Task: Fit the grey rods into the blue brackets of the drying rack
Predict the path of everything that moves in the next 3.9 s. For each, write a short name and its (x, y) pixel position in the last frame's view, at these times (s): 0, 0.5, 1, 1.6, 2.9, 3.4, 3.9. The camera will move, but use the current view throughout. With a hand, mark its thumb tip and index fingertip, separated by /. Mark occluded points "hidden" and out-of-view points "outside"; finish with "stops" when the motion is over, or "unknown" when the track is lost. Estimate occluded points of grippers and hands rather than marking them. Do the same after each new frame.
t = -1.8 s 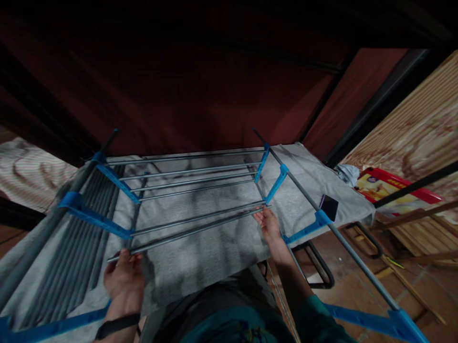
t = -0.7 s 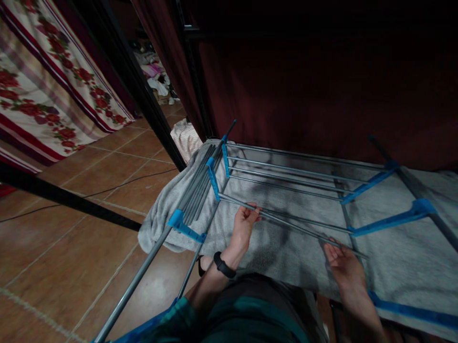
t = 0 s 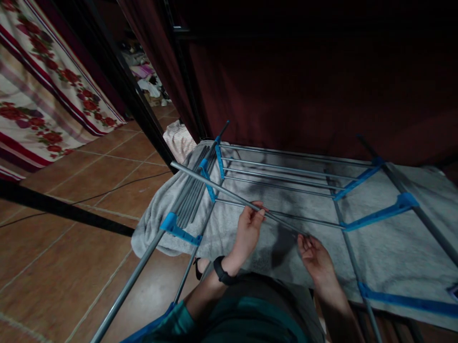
grey metal rod: (247, 203) (242, 194) (300, 148) (294, 215) (269, 224) (268, 224) (274, 227)
left hand: (266, 210)/(262, 206) (267, 208)/(262, 201) (269, 212)/(271, 202) (251, 218)/(261, 214) (243, 221)/(246, 218) stops
right hand: (307, 238)/(311, 238) (297, 243)/(299, 241) (283, 241)/(282, 238) (304, 237)/(303, 233) (326, 237)/(327, 238) (327, 237)/(330, 241) (332, 243)/(334, 242)

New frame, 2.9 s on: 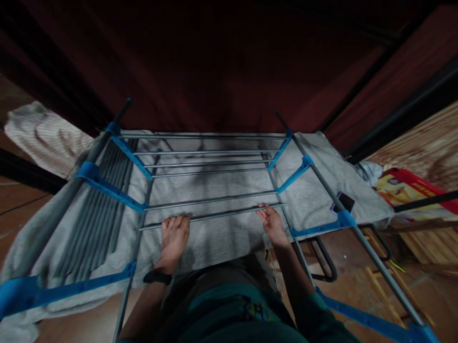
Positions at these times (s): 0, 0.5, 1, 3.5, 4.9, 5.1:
grey metal rod: (217, 214) (215, 215) (223, 215) (227, 217) (215, 215) (212, 215)
left hand: (188, 223)/(192, 217) (187, 225)/(190, 218) (186, 227)/(190, 220) (186, 228)/(191, 223) (158, 224)/(152, 227) (156, 224)/(154, 228)

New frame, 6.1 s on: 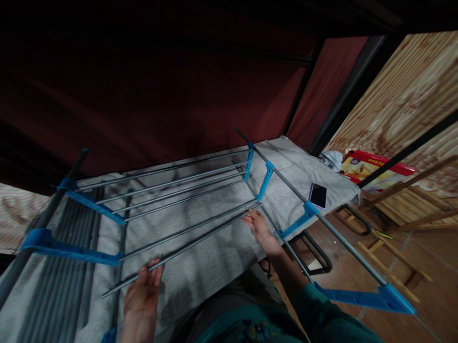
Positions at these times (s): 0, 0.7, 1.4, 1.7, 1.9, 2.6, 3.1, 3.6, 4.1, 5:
grey metal rod: (193, 242) (195, 242) (199, 244) (202, 242) (203, 242) (194, 241) (193, 236) (212, 223) (228, 200) (213, 189)
left hand: (148, 269)/(148, 267) (148, 269)/(146, 266) (144, 265)/(142, 264) (145, 265)/(142, 264) (144, 264)/(142, 266) (141, 272)/(139, 271) (143, 273)/(142, 268) (167, 263)/(167, 261) (174, 257)/(178, 265) (198, 255)/(200, 251)

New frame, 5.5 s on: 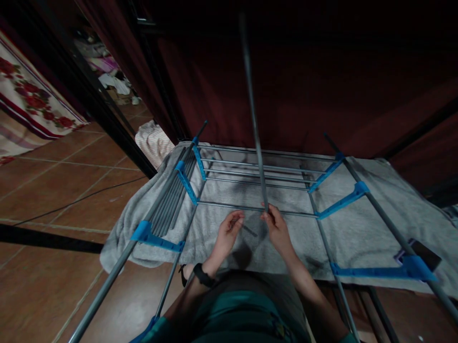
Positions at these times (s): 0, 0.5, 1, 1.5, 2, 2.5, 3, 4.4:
grey metal rod: (259, 157) (229, 192) (240, 207) (246, 216) (244, 217) (248, 216) (247, 218) (256, 222)
left hand: (243, 220)/(243, 214) (244, 209)/(241, 201) (250, 209)/(249, 208) (237, 211)/(236, 215) (233, 214)/(228, 219) (204, 213)/(208, 211) (197, 215)/(189, 211) (203, 214)/(195, 211)
right hand: (264, 215)/(261, 207) (275, 229)/(270, 222) (292, 229)/(289, 224) (306, 228)/(309, 224) (307, 225)/(309, 228) (312, 221)/(315, 224) (314, 221)/(317, 227) (310, 231)/(311, 229)

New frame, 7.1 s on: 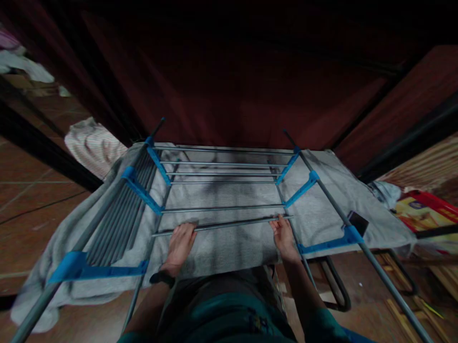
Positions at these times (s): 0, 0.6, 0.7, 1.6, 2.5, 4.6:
right hand: (280, 216)/(282, 220) (283, 213)/(282, 215) (285, 212)/(282, 213) (277, 217)/(278, 221) (263, 220)/(263, 221) (258, 222)/(256, 222)

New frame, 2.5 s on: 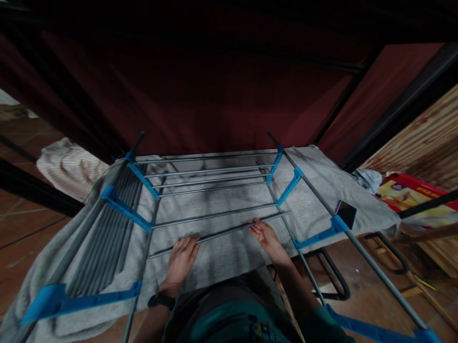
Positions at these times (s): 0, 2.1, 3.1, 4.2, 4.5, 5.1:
grey metal rod: (223, 232) (221, 230) (230, 229) (209, 222) stops
right hand: (256, 222)/(257, 223) (252, 224)/(251, 225) (251, 227)/(251, 226) (261, 205)/(261, 203) (268, 203)/(269, 203) (274, 201)/(274, 204)

